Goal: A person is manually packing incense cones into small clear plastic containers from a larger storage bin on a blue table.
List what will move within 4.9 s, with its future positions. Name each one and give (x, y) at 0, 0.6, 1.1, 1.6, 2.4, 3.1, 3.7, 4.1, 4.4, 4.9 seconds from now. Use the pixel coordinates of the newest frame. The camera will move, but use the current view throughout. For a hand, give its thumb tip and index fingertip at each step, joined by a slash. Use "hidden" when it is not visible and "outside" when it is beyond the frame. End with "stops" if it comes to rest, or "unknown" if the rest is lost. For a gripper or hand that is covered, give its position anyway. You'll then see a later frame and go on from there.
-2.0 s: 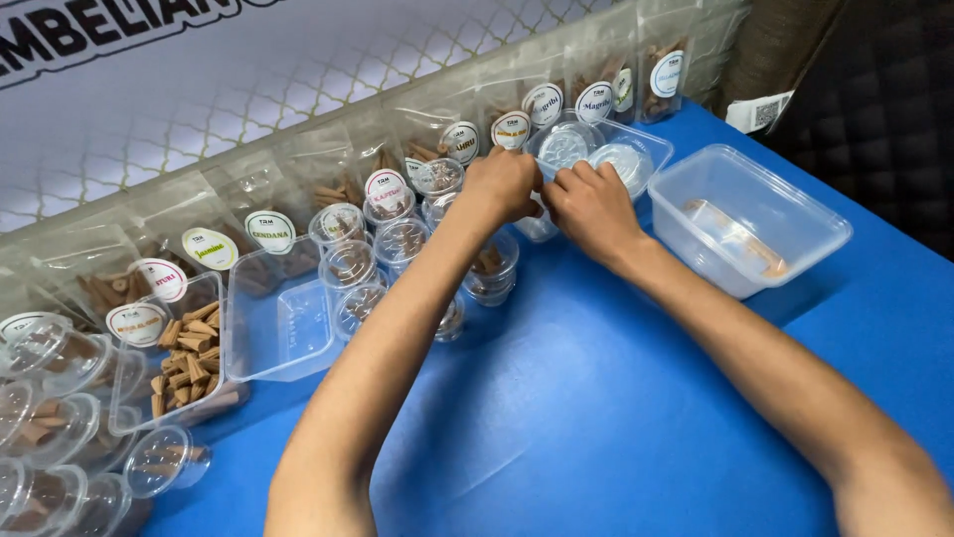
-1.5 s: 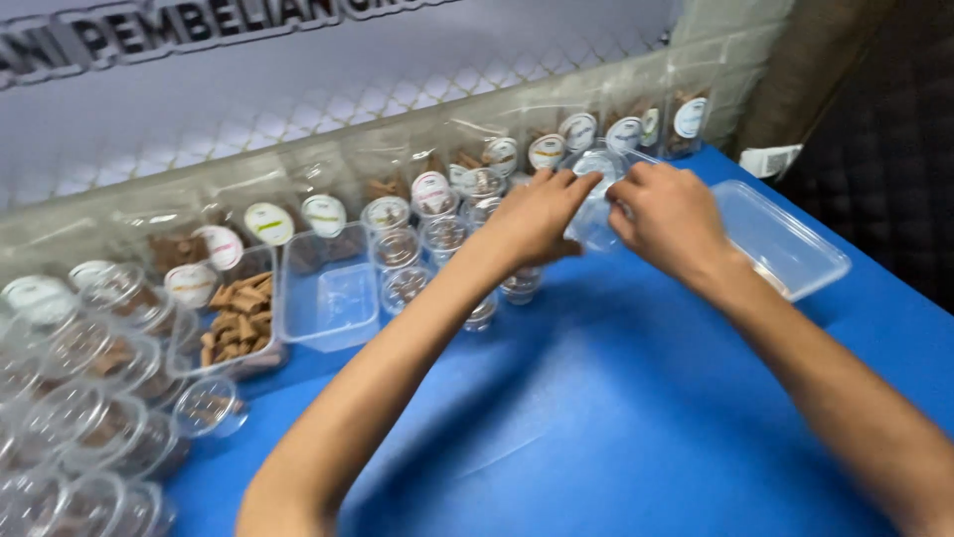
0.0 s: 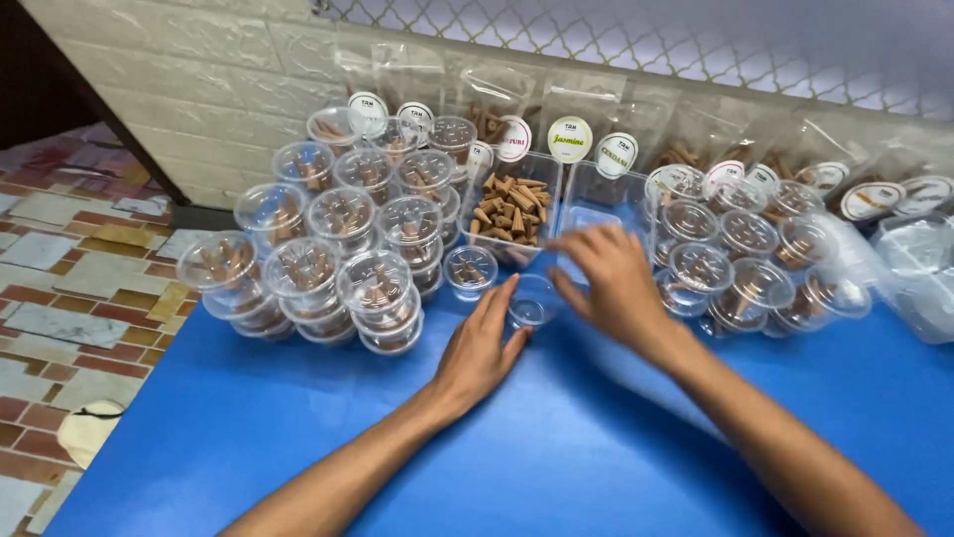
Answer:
brown incense cone: hidden hidden (530, 242) (528, 272) (526, 313) stops
right hand: (552, 271)/(546, 245) (536, 225)/(535, 220) (542, 246)/(542, 236) (534, 311)/(530, 303) (532, 207)/(536, 204) (517, 192)/(512, 177) (547, 294)/(541, 288) (541, 303)/(537, 296) (542, 303)/(538, 298) (542, 300)/(537, 285)

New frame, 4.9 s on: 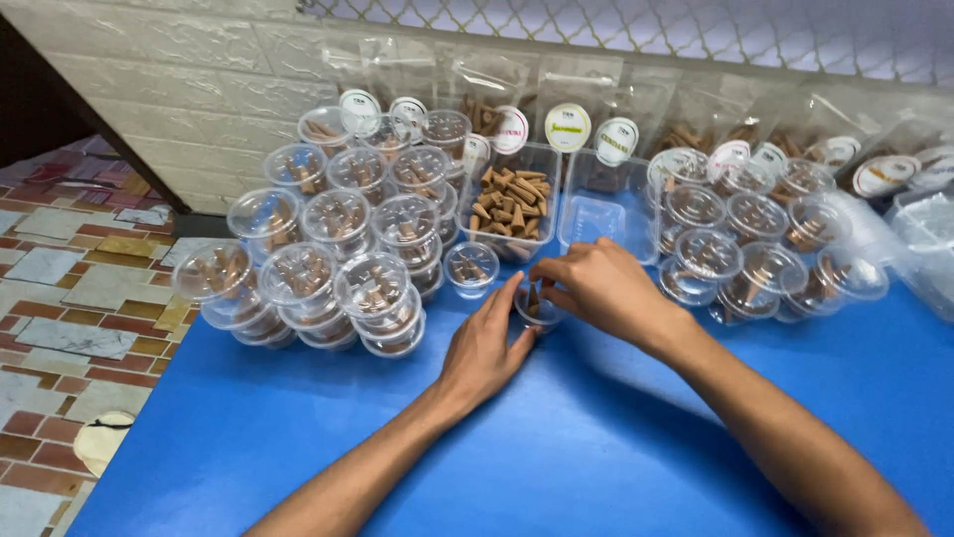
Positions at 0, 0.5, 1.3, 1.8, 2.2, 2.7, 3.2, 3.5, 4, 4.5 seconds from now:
brown incense cone: hidden hidden (550, 187) (550, 227) (549, 259) (549, 297) stops
brown incense cone: hidden hidden hidden hidden hidden hidden hidden (519, 175) (552, 286) (538, 304)
right hand: (547, 295)/(541, 279) (526, 185)/(527, 178) (535, 198)/(538, 186) (562, 298)/(555, 301) (557, 294)/(555, 301) (541, 206)/(546, 198) (537, 193)/(544, 183) (526, 186)/(527, 175) (557, 296)/(552, 284) (559, 310)/(555, 306)

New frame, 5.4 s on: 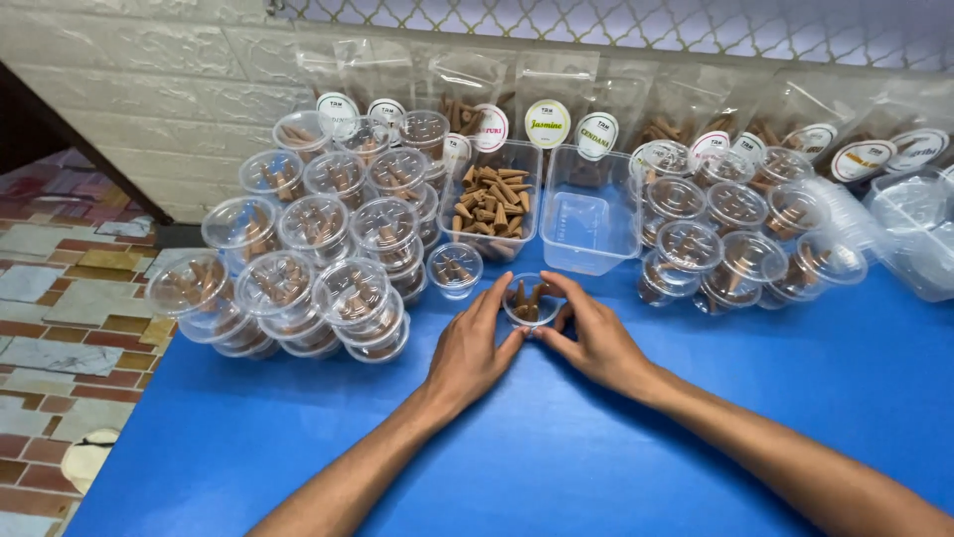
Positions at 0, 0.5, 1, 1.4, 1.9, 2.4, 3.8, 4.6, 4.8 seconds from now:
small clear plastic cup: (531, 303) (543, 307) (827, 359) (903, 318) (898, 318) (899, 315) (899, 316) (634, 338) (605, 322)
clear round plastic lid: hidden hidden hidden hidden hidden hidden (949, 198) (664, 332) (622, 327)
brown incense cone: (520, 294) (527, 298) (804, 346) (884, 305) (881, 304) (881, 304) (881, 304) (625, 326) (622, 324)
brown incense cone: (535, 295) (546, 301) (848, 359) (948, 316) (617, 313) stops
brown incense cone: (532, 312) (543, 316) (821, 368) (894, 326) (886, 324) stops
left hand: (522, 331)/(511, 271) (532, 339)/(523, 276) (816, 388)/(825, 319) (888, 340)/(900, 281) (881, 340)/(893, 281) (878, 337)/(889, 279) (878, 339)/(887, 280) (619, 366)/(621, 302) (592, 351)/(587, 288)
right hand: (541, 333)/(542, 271) (550, 337)/(552, 277) (817, 392)/(844, 329) (890, 350)/(928, 292) (922, 369)/outside (924, 207)/(939, 178) outside (681, 309)/(673, 297) (636, 305)/(627, 292)

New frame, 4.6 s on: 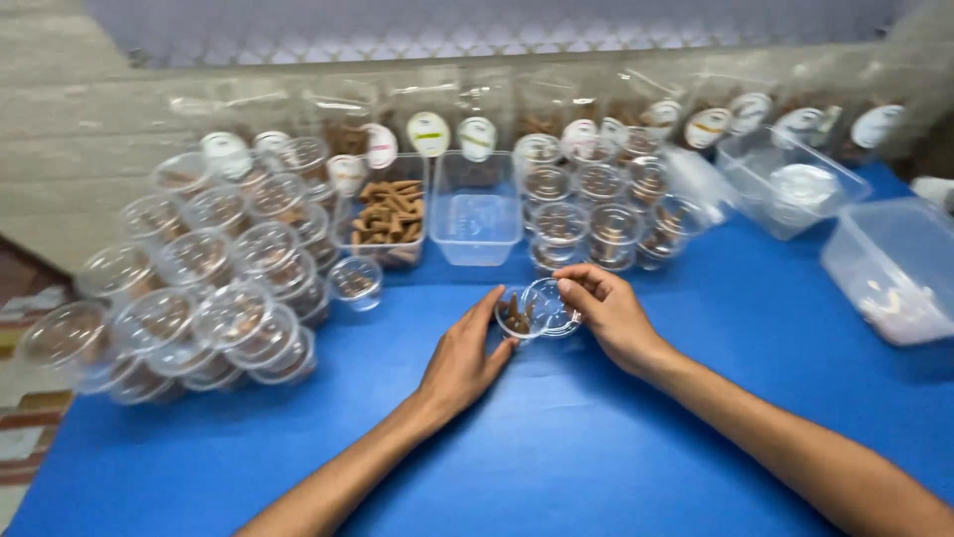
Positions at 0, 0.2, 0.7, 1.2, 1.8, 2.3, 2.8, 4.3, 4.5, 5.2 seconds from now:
small clear plastic cup: (520, 315) (492, 305) stops
clear round plastic lid: (550, 306) (515, 308) (517, 320) (506, 343) (516, 352) stops
brown incense cone: (513, 306) (508, 304) (497, 300) (484, 296) stops
left hand: (511, 344)/(503, 284) (485, 334)/(472, 277) (490, 332)/(499, 304) (498, 328)/(498, 318) (502, 337)/(494, 345) (495, 332)/(489, 333) (498, 330)/(494, 328) (504, 335)/(476, 357) (500, 332)/(480, 361) (501, 334)/(478, 353)
right hand: (559, 282)/(553, 272) (522, 286)/(516, 276) (529, 296)/(525, 285) (521, 336)/(508, 311) (513, 328)/(507, 328) (521, 316)/(514, 320) (512, 322)/(507, 319) (510, 324)/(501, 329) stops

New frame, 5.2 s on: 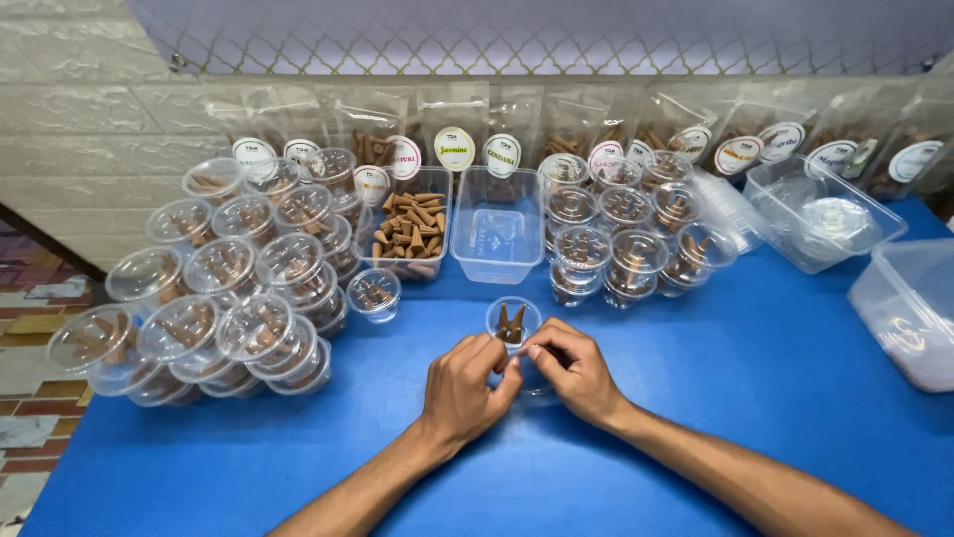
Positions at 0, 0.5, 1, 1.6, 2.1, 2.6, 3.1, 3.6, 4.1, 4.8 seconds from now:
small clear plastic cup: (513, 322) (513, 322) (513, 322) (513, 322) (512, 324) (522, 334) (525, 339) (528, 342) (525, 341) (524, 351)
clear round plastic lid: (532, 377) (528, 374) (533, 377) (539, 361) (566, 302) (526, 328) stops
left hand: (519, 358)/(495, 375) (501, 355)/(487, 375) (511, 366)/(496, 377) (518, 355)/(494, 370) (522, 353)/(489, 294) (523, 360)/(500, 296) (527, 361)/(509, 311) (516, 359)/(509, 318) (515, 354)/(506, 322) (511, 347)/(513, 329)
right hand: (527, 345)/(519, 350) (535, 340)/(523, 347) (534, 352)/(523, 356) (549, 327)/(533, 337) (584, 295)/(579, 284) (544, 318)/(527, 305) (531, 342)/(515, 325) (542, 354)/(521, 329) (539, 359)/(520, 330) (538, 344)/(527, 327)

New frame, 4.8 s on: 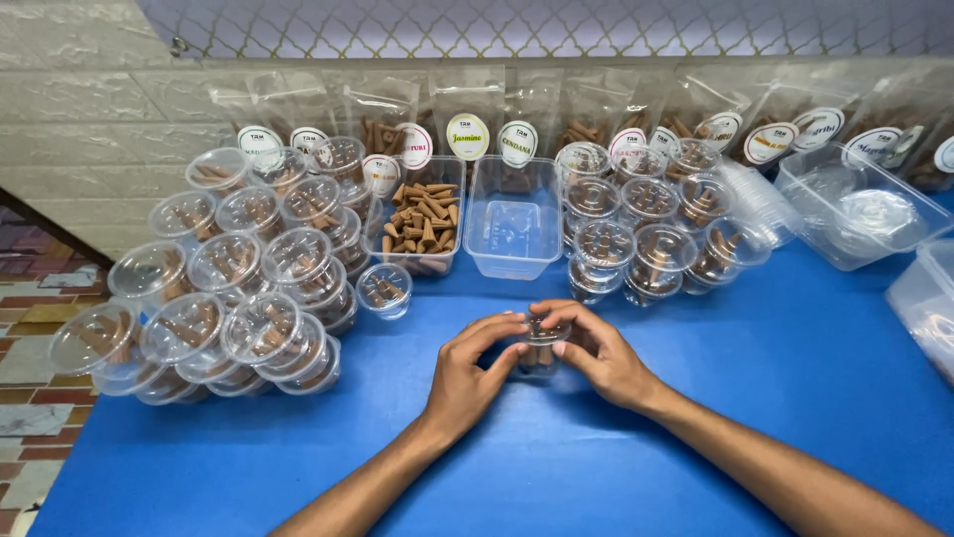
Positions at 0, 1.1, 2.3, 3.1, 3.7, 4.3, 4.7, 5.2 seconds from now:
left hand: (527, 347)/(529, 329) (529, 347)/(535, 335) (522, 347)/(531, 332) (522, 355)/(530, 333) (527, 355)/(537, 338) (525, 355)/(534, 350) (521, 363)/(530, 356) (532, 363)/(527, 355)
right hand: (554, 344)/(543, 326) (551, 338)/(540, 329) (559, 336)/(546, 327) (557, 342)/(549, 333) (553, 348)/(547, 337) (548, 360)/(552, 350) (545, 361)/(547, 359) (545, 363)/(539, 337)

